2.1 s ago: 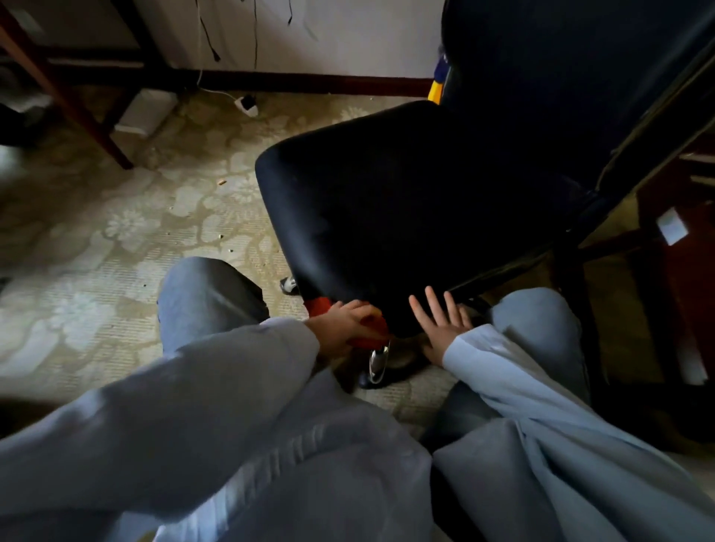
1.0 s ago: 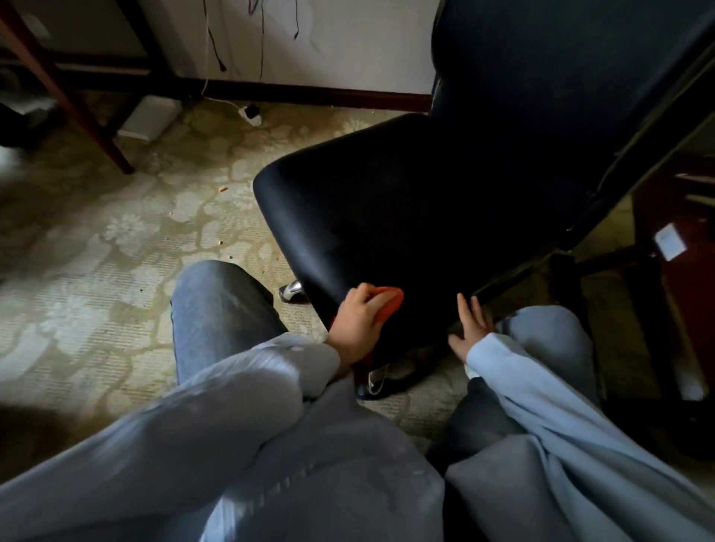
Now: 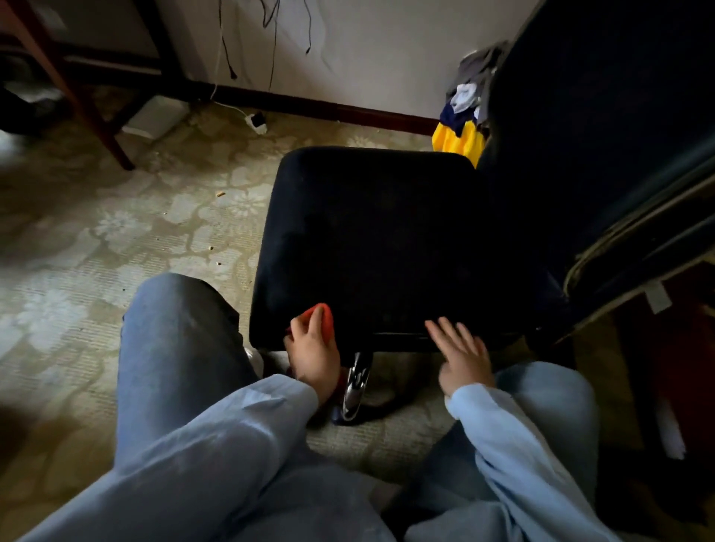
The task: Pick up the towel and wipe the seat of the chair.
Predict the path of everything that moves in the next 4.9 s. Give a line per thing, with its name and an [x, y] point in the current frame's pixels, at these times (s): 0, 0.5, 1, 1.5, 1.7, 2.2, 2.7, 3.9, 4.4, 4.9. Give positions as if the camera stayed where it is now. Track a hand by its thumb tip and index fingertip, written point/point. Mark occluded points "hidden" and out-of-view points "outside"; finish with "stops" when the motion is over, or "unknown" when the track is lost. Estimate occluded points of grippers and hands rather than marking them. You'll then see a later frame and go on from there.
red towel: [321, 321] [405, 330] [317, 300] [339, 304] [263, 273] [333, 319] [302, 296] [401, 342] [340, 322] [403, 345]
black swivel chair: [492, 229] [489, 237] [492, 250] [482, 261] [474, 264] [472, 266] [473, 267] [490, 257] stops
left hand: [326, 329]/[318, 301] [409, 341]/[415, 310] [324, 313]/[311, 285] [341, 316]/[334, 284] [267, 281]/[257, 261] [347, 344]/[333, 303] [315, 328]/[303, 284] [421, 391]/[430, 382] [321, 351]/[349, 350] [419, 389]/[453, 375]
right hand: [452, 358]/[432, 312] [473, 369]/[467, 319] [459, 378]/[441, 326] [437, 395]/[409, 339] [433, 380]/[413, 326] [428, 390]/[406, 331] [431, 377]/[413, 336] [465, 431]/[474, 422] [467, 435]/[470, 401] [459, 415]/[467, 391]

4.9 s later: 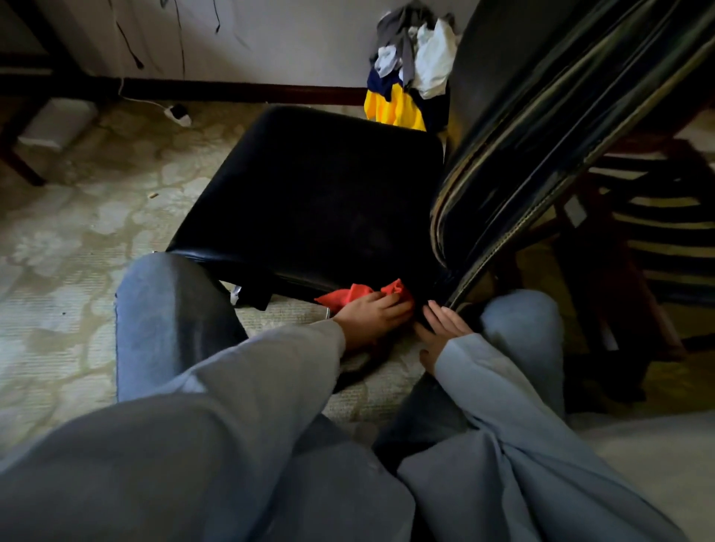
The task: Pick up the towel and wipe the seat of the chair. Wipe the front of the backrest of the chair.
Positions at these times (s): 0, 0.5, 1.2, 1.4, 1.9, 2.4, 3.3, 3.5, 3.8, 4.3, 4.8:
red towel: [362, 295] [310, 282] [292, 270] [339, 277] [303, 270] [398, 272] outside outside [589, 29] outside outside
black swivel chair: [430, 199] [430, 202] [438, 198] [439, 196] [437, 190] [440, 185] [528, 63] [536, 61] [526, 63] [527, 52] [531, 44]
left hand: [384, 332]/[413, 312] [287, 353]/[312, 310] [306, 302]/[296, 255] [345, 310]/[349, 262] [320, 285]/[313, 250] [391, 250]/[393, 231] outside outside [610, 43]/outside outside outside
right hand: [424, 348]/[429, 327] [416, 335]/[427, 320] [424, 332]/[420, 300] [421, 330]/[417, 295] [414, 326]/[411, 289] [413, 310]/[420, 273] [712, 24]/outside outside outside outside outside

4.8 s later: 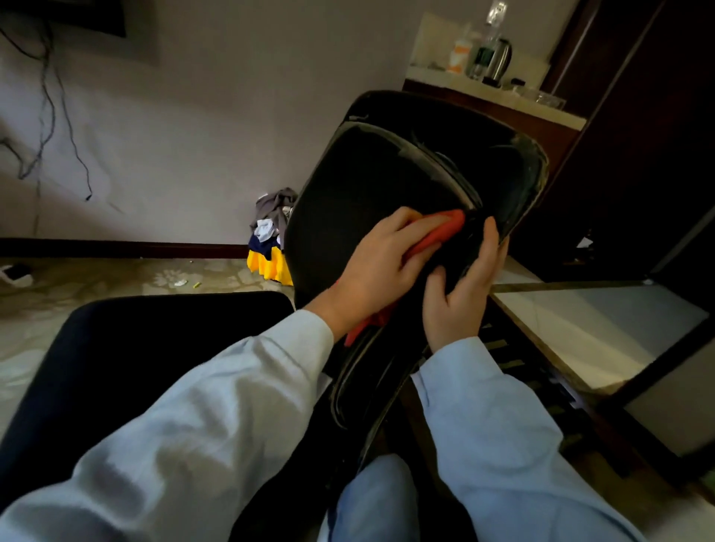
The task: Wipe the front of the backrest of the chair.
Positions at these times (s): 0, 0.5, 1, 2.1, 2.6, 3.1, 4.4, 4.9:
red towel: [425, 240] [401, 255] [384, 289] [391, 304] [360, 365] [404, 301] [356, 333] [328, 415]
black swivel chair: [333, 313] [331, 315] [336, 318] [347, 324] [342, 322] [342, 322] [328, 325] [332, 330]
left hand: [435, 238]/[450, 207] [420, 224]/[429, 197] [395, 290]/[416, 263] [405, 315]/[407, 284] [374, 351]/[380, 317] [417, 308]/[415, 274] [366, 338]/[375, 308] [334, 413]/[343, 389]
right hand: [440, 267]/[489, 215] [436, 274]/[480, 219] [423, 306]/[460, 256] [404, 334]/[451, 289] [405, 334]/[446, 293] [403, 316]/[403, 297] [392, 362]/[436, 315] [393, 359]/[437, 319]

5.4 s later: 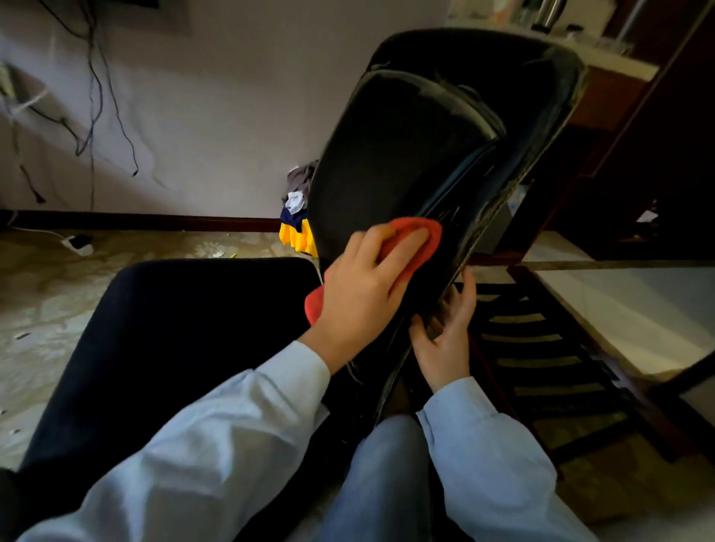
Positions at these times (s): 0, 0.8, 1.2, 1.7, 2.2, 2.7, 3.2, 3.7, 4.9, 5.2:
red towel: [402, 248] [370, 329] [431, 293] [436, 257] [405, 313] [369, 385] [388, 347] [365, 397] [293, 441] [294, 377]
black swivel chair: [355, 274] [360, 276] [354, 274] [356, 276] [353, 280] [346, 283] [340, 285] [333, 295] [317, 310] [315, 308]
left hand: [411, 257]/[421, 225] [380, 336]/[395, 308] [447, 208]/[442, 189] [444, 252]/[440, 236] [411, 313]/[409, 293] [377, 369]/[377, 348] [396, 348]/[392, 315] [370, 389]/[369, 361] [301, 436]/[315, 410] [298, 381]/[297, 355]
right hand: [412, 320]/[462, 264] [414, 316]/[463, 262] [407, 300]/[426, 264] [418, 318]/[453, 271] [417, 320]/[459, 263] [415, 324]/[460, 266] [408, 334]/[456, 275] [402, 342]/[452, 283] [370, 358]/[430, 315] [369, 360]/[429, 316]

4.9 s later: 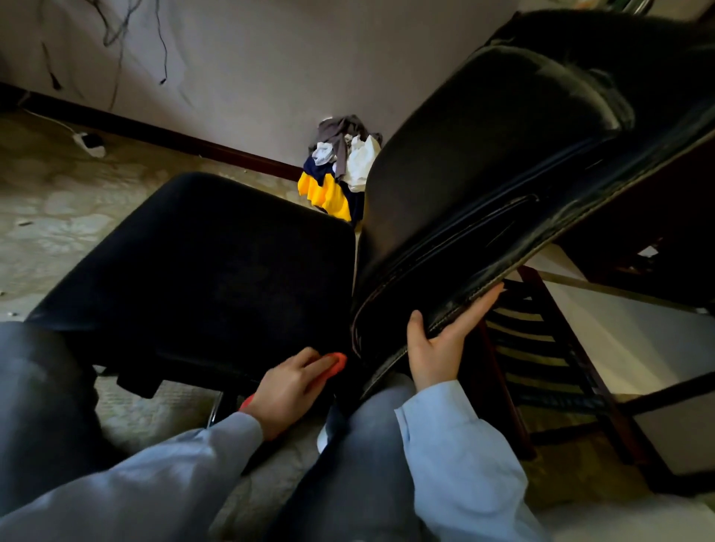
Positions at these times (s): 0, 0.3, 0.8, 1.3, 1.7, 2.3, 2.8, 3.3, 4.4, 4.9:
red towel: [324, 371] [349, 311] [369, 298] [315, 346] [348, 389] [342, 323] [333, 368] [340, 337] [401, 279] [486, 150]
black swivel chair: [380, 255] [380, 252] [381, 254] [365, 256] [359, 260] [362, 261] [360, 262] [361, 258] [388, 232] [390, 212]
left hand: [334, 368]/[345, 348] [352, 315]/[355, 291] [373, 300]/[378, 284] [309, 314]/[305, 299] [339, 348]/[344, 344] [344, 332]/[351, 310] [335, 382]/[343, 367] [348, 349]/[349, 327] [423, 263]/[433, 247] [497, 151]/[505, 127]
right hand: [417, 311]/[496, 280] [417, 312]/[496, 281] [417, 313]/[497, 283] [410, 314]/[490, 286] [410, 314]/[489, 288] [407, 319]/[484, 288] [410, 315]/[490, 288] [410, 317]/[491, 291] [442, 295]/[513, 257] [490, 242]/[558, 213]

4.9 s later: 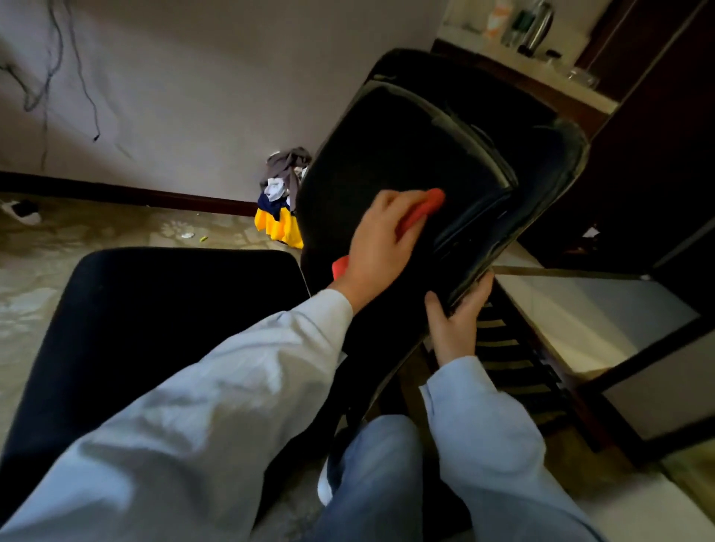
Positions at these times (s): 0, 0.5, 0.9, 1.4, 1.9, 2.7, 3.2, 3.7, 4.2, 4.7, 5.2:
red towel: [411, 217] [329, 310] [414, 200] [456, 189] [385, 162] [391, 192] [397, 161] [411, 184] [403, 149] [416, 181] [408, 175]
black swivel chair: [335, 277] [336, 272] [341, 257] [356, 244] [373, 246] [382, 242] [391, 249] [396, 244] [394, 236] [389, 238] [385, 240]
left hand: [420, 219]/[424, 194] [363, 273]/[376, 255] [447, 142]/[457, 119] [464, 192]/[483, 164] [417, 108]/[417, 106] [432, 144]/[443, 128] [430, 113]/[438, 105] [461, 142]/[479, 131] [437, 96]/[439, 93] [471, 133]/[480, 114] [453, 118]/[460, 107]
right hand: [430, 295]/[485, 261] [462, 240]/[524, 224] [500, 202]/[555, 188] [496, 199]/[550, 184] [492, 197]/[552, 182] [497, 198]/[568, 171] [492, 202]/[555, 178] [494, 200]/[559, 175] [493, 202]/[560, 176] [494, 200]/[564, 178] [493, 201]/[552, 177]

